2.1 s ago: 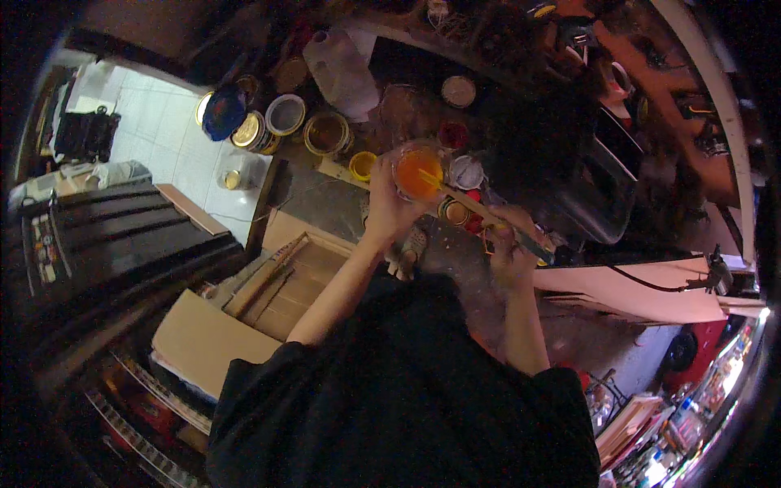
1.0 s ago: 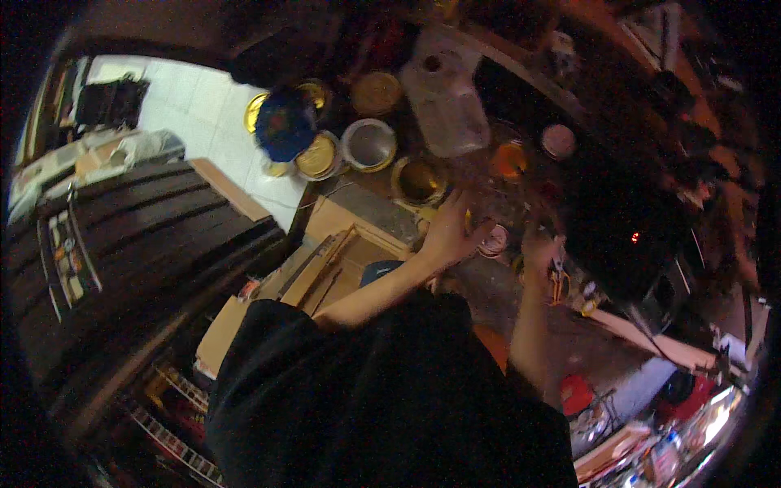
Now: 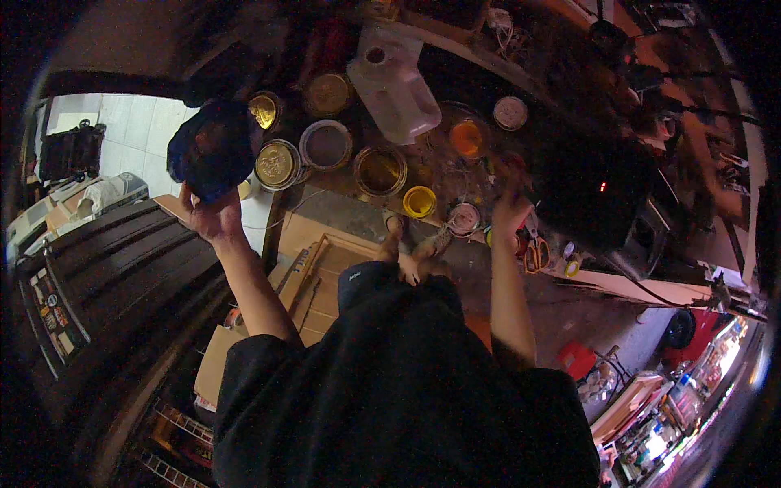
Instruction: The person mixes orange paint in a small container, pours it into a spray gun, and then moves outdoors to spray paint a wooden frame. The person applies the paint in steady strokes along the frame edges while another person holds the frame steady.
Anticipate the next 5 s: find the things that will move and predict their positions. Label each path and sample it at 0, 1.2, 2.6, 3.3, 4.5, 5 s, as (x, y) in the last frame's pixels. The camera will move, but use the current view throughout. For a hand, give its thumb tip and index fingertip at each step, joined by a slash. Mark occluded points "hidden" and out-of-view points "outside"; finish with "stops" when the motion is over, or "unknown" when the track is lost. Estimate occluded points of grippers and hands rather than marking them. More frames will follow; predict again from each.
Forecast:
clear plastic cup of orange paint: (467, 137) (467, 137) (467, 137) (467, 137) (342, 239) (386, 226)
wooden stirring stick: (517, 195) (519, 305) (474, 244) (457, 224) (466, 214) (477, 198)
dark blue rag: (214, 150) (456, 208) (225, 124) stops
left hand: (183, 185)/(191, 159) (432, 185)/(466, 181) (180, 147)/(186, 141) (473, 180)/(452, 136) (375, 261)/(320, 222) (410, 235)/(365, 219)
right hand: (514, 178)/(506, 177) (504, 328)/(515, 321) (482, 256)/(475, 249) (445, 221)/(450, 218) (486, 222)/(484, 220) (491, 213)/(497, 202)

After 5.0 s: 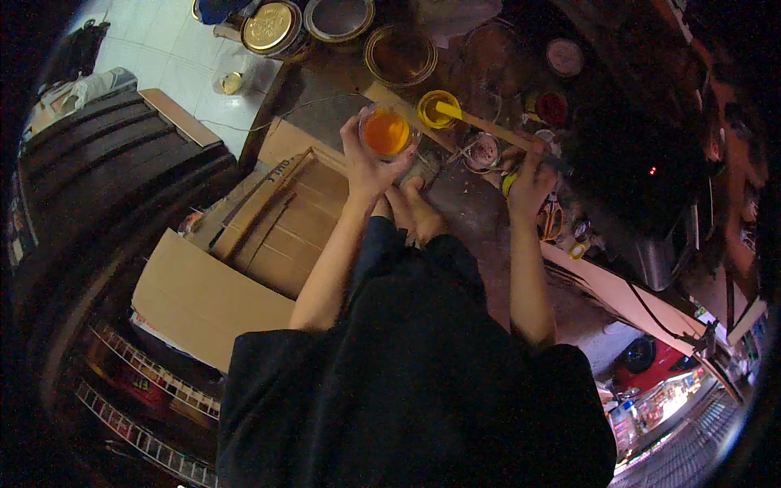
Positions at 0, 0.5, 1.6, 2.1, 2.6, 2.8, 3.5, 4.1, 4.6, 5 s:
clear plastic cup of orange paint: (386, 132) (393, 134) (406, 140) (365, 168) (306, 174) (291, 170) (284, 166) (285, 163) stops
wooden stirring stick: (500, 132) (499, 125) (478, 170) (387, 194) (290, 177) (277, 170) (265, 168) (266, 167) (269, 155) (269, 155)
left hand: (413, 149)/(361, 117) (422, 148)/(365, 120) (438, 165)/(374, 128) (400, 190)/(334, 157) (340, 189)/(277, 166) (324, 188)/(268, 161) (315, 185)/(262, 156) (315, 182)/(259, 153) stops
right hand: (514, 153)/(522, 144) (528, 150)/(529, 140) (487, 184)/(488, 151) (381, 200)/(367, 183) (287, 184)/(281, 175) (273, 175)/(268, 166) (260, 173)/(257, 162) (263, 171)/(260, 160) (265, 164)/(262, 154) (264, 164)/(263, 154)

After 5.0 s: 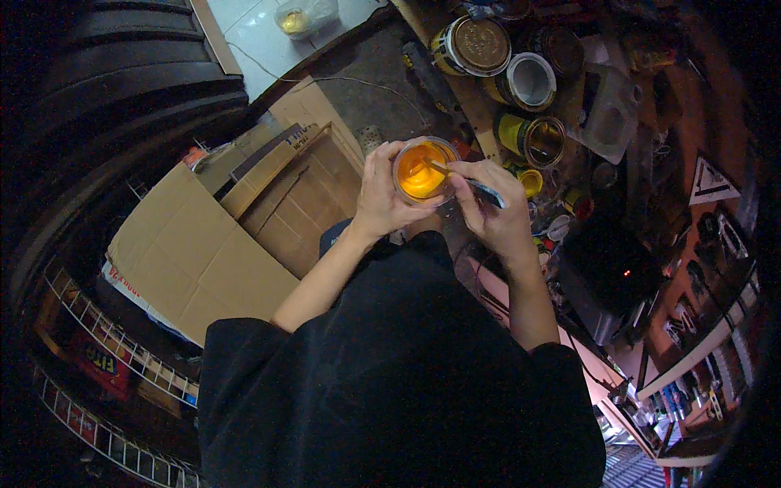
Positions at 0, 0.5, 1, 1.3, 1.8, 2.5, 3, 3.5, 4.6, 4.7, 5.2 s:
clear plastic cup of orange paint: (423, 170) (429, 170) (434, 170) (436, 170) (436, 172) (440, 176) (445, 180) (464, 185) (480, 198) (478, 198) (485, 204)
wooden stirring stick: (464, 181) (469, 188) (475, 183) (477, 192) (478, 187) (484, 199) (488, 199) (535, 229) (525, 236) (526, 244) (532, 250)
left hand: (437, 199)/(401, 143) (441, 199)/(408, 143) (445, 202)/(417, 143) (446, 202)/(416, 142) (447, 203)/(419, 143) (448, 206)/(423, 148) (451, 209)/(429, 149) (468, 218)/(453, 153) (476, 231)/(472, 167) (473, 230)/(469, 167) (480, 235)/(482, 171)
right hand: (451, 184)/(454, 173) (458, 185)/(461, 174) (463, 187)/(465, 176) (466, 189)/(469, 179) (469, 190)/(471, 178) (477, 196)/(477, 187) (481, 196)/(481, 189) (557, 234)/(544, 226) (513, 239)/(521, 222) (512, 241)/(522, 225) (522, 249)/(531, 236)

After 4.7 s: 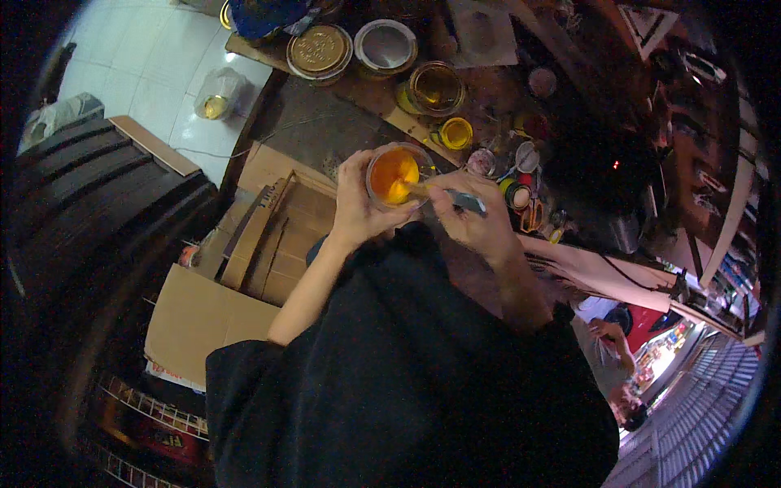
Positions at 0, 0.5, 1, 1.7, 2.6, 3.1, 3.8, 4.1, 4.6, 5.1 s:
clear plastic cup of orange paint: (398, 176) (408, 178) (424, 180) (465, 186) (515, 198) (560, 216) (599, 272) (583, 264) (523, 225) (515, 221)
wooden stirring stick: (442, 195) (452, 198) (478, 200) (526, 213) (566, 235) (600, 285) (602, 338) (586, 327) (563, 286) (555, 269)
left hand: (411, 206)/(373, 155) (420, 207)/(386, 151) (434, 212)/(406, 154) (476, 218)/(450, 158) (514, 229)/(505, 171) (553, 253)/(561, 190) (578, 295)/(616, 251) (561, 289)/(597, 243) (509, 260)/(528, 201) (508, 252)/(518, 197)
right hand: (427, 200)/(426, 180) (439, 202)/(441, 185) (463, 209)/(462, 196) (514, 216)/(516, 203) (555, 239)/(561, 229) (600, 293)/(602, 278) (605, 385)/(605, 369) (592, 374)/(589, 353) (573, 310)/(565, 289) (569, 299)/(559, 275)

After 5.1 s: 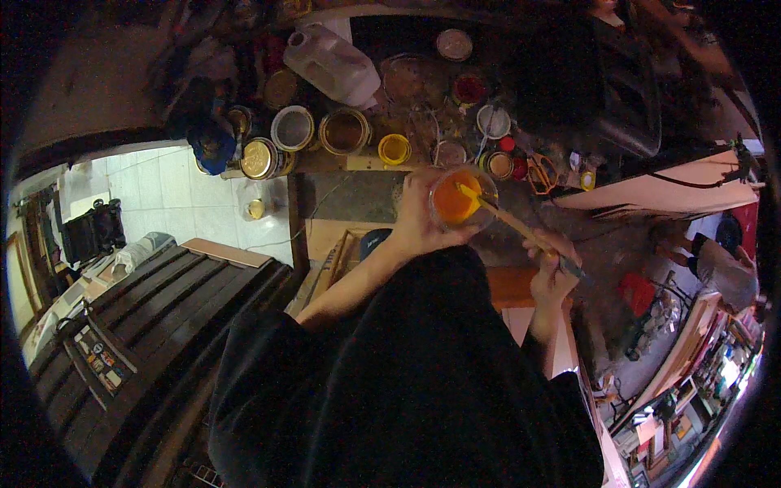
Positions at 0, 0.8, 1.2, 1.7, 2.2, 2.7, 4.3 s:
clear plastic cup of orange paint: (460, 199) (433, 192) (429, 193) (421, 193) (486, 189) (682, 142) (658, 174)
wooden stirring stick: (520, 228) (491, 200) (481, 200) (469, 198) (534, 206) (682, 158) hidden
left hand: (470, 232)/(449, 175) (451, 220)/(413, 172) (443, 220)/(407, 174) (436, 217)/(401, 177) (500, 229)/(464, 159) (687, 183)/(679, 111) (649, 205)/(668, 152)
right hand: (548, 256)/(536, 231) (550, 204)/(532, 196) (535, 203)/(517, 196) (522, 199)/(503, 196) (594, 227)/(581, 217) (706, 210)/(701, 199) (666, 190)/(660, 193)

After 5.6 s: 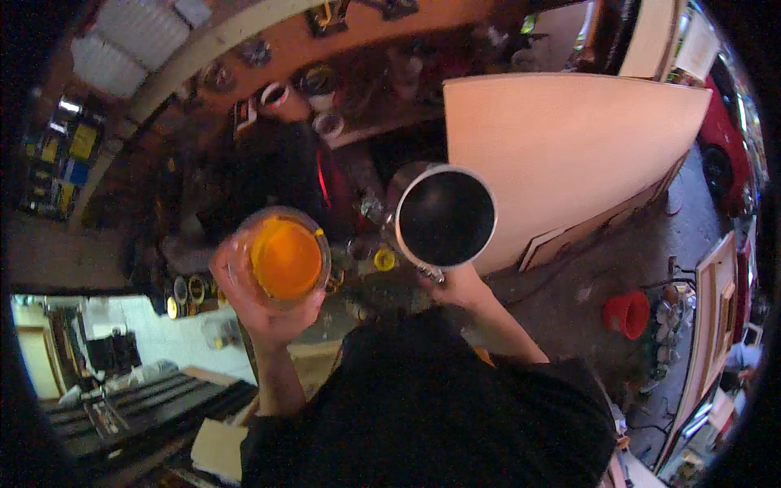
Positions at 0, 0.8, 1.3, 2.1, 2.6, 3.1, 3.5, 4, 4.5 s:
clear plastic cup of orange paint: (282, 257) (295, 276) (289, 269) (296, 264) (266, 296) (245, 309) (217, 282) (230, 244) (222, 242)
metal spray gun with cup and hose: (433, 232) (364, 280) (357, 279) (343, 283) (355, 294) (343, 298) (322, 303) (361, 323) (371, 322)
left hand: (319, 287)/(245, 238) (316, 297)/(276, 238) (308, 293)/(304, 234) (292, 287)/(281, 238) (306, 315)/(233, 285) (280, 324)/(228, 304) (239, 284)/(209, 284) (235, 240)/(218, 245) (272, 294)/(256, 292)
right hand: (422, 281)/(410, 239) (382, 328)/(371, 291) (373, 327)/(365, 291) (362, 331)/(350, 296) (359, 337)/(347, 310) (335, 338)/(327, 322) (312, 336)/(314, 326) (341, 344)/(347, 332) (348, 340)/(354, 330)

